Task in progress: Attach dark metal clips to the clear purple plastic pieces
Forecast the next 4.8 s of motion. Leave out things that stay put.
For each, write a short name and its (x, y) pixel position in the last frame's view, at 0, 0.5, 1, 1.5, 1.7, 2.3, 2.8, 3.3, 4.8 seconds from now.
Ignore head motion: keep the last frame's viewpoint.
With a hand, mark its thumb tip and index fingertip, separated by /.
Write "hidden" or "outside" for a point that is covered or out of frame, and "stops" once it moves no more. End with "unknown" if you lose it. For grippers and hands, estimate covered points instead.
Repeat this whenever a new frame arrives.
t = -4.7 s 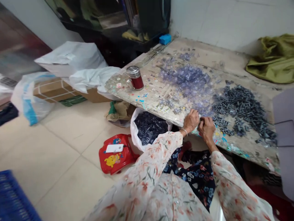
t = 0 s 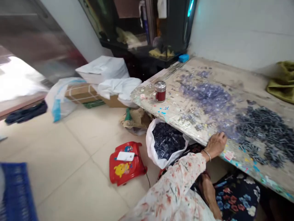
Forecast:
clear purple plastic piece: hidden hidden hidden hidden hidden hidden hidden (225, 132) (240, 150)
left hand: (224, 142)/(225, 142) (224, 141)/(224, 140) (225, 142)/(225, 141) (224, 141)/(225, 140) (224, 140)/(225, 140) (225, 137)/(230, 136) (224, 137)/(229, 137) (223, 134)/(227, 134) (247, 148)/(242, 152)
right hand: (200, 176)/(197, 177) (236, 147)/(242, 141) unknown

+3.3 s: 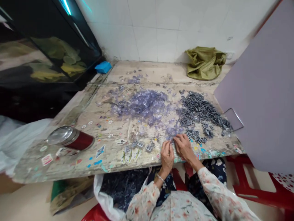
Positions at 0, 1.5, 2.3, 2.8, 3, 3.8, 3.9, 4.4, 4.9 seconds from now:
clear purple plastic piece: (172, 140) (187, 153) (185, 157) (186, 157) (185, 156) (189, 160) (189, 160) (192, 164) (192, 167)
dark metal clip: hidden hidden (193, 145) (192, 148) (189, 149) (190, 161) (190, 162) (193, 166) (193, 169)
left hand: (171, 145)/(174, 141) (189, 150)/(189, 153) (188, 154)/(188, 157) (186, 154)/(185, 154) (185, 153)/(185, 154) (191, 157)/(191, 164) (192, 157)/(192, 163) (193, 161)/(194, 168) (192, 165)/(195, 170)
right hand: (177, 141)/(172, 137) (191, 152)/(188, 150) (191, 147)/(190, 145) (194, 150)/(191, 149) (192, 150)/(189, 149) (195, 170)/(189, 162) (195, 170)/(190, 162) (196, 171)/(193, 160) (196, 174)/(194, 166)

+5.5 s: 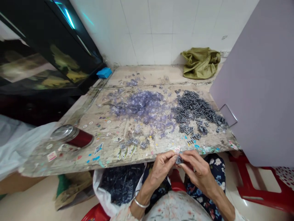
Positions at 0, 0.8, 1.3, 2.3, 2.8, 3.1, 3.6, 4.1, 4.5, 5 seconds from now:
clear purple plastic piece: (179, 160) (177, 171) (177, 164) (174, 150) (174, 150) (173, 152) (122, 148) hidden hidden hidden
dark metal clip: (179, 160) (178, 172) (178, 164) (174, 151) (174, 150) (173, 152) (123, 148) hidden hidden hidden
clear purple plastic piece: hidden hidden hidden hidden hidden hidden (152, 132) (168, 134) (167, 156) (169, 154)
left hand: (179, 157)/(181, 165) (178, 168)/(183, 174) (177, 163)/(183, 163) (172, 151)/(176, 151) (171, 155)/(175, 150) (171, 153)/(174, 151) (121, 150)/(123, 143) (120, 153)/(120, 145) (166, 156)/(169, 154) (172, 154)/(172, 153)
right hand: (184, 165)/(179, 157) (181, 177)/(174, 163) (179, 170)/(174, 157) (177, 152)/(174, 151) (176, 153)/(173, 153) (176, 153)/(174, 153) (154, 136)/(150, 135) (168, 134)/(167, 134) (169, 154)/(167, 156) (192, 145)/(190, 142)

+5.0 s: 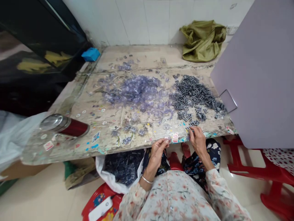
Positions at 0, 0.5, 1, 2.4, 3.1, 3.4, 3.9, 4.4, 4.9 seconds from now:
clear purple plastic piece: (167, 141) (167, 140) (168, 140) (173, 141) (174, 142) (174, 145) (174, 145) (172, 137) (170, 136)
dark metal clip: (189, 129) (183, 129) (183, 133) (174, 142) (175, 142) (175, 145) (174, 145) (172, 138) (171, 137)
left hand: (170, 141)/(169, 140) (169, 140)/(169, 140) (171, 140)/(171, 140) (172, 139)/(173, 141) (173, 142)/(177, 142) (173, 144)/(177, 145) (173, 145)/(176, 146) (171, 137)/(174, 137) (169, 139)/(173, 136)
right hand: (189, 131)/(188, 129) (184, 130)/(180, 129) (182, 134)/(182, 131) (180, 146)/(175, 140) (178, 147)/(178, 136) (177, 149)/(173, 137) (177, 150)/(172, 141) (176, 141)/(172, 137) (174, 138)/(172, 137)

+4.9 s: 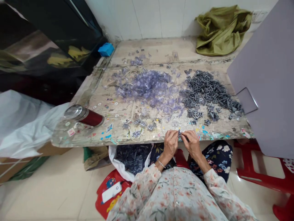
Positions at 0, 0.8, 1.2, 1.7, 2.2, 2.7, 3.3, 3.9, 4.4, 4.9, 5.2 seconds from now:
clear purple plastic piece: (179, 133) (154, 129) hidden hidden hidden hidden hidden hidden hidden hidden hidden
dark metal clip: (180, 134) (155, 130) hidden hidden hidden hidden hidden hidden hidden hidden hidden
clear purple plastic piece: hidden hidden (172, 119) (168, 120) (171, 138) (174, 141) (174, 140) (176, 140) (181, 135) (182, 136) (181, 133)
dark metal clip: hidden hidden hidden hidden hidden hidden (195, 124) (195, 123) (188, 131) (185, 134) (183, 133)
left hand: (178, 136)/(182, 133) (153, 132)/(155, 129) (149, 137)/(150, 129) (158, 140)/(162, 135) (171, 138)/(173, 137) (175, 140)/(174, 141) (176, 139)/(174, 140) (176, 140)/(175, 141) (181, 139)/(182, 138) (181, 138)/(182, 136) (179, 135)/(180, 133)
right hand: (183, 136)/(180, 134) (178, 137)/(176, 137) (172, 124)/(170, 119) (169, 122)/(167, 121) (173, 137)/(172, 140) (181, 135)/(182, 138) (194, 125)/(194, 123) (196, 121)/(196, 121) (189, 128)/(186, 127) (185, 131)/(182, 132) (186, 131)/(181, 131)

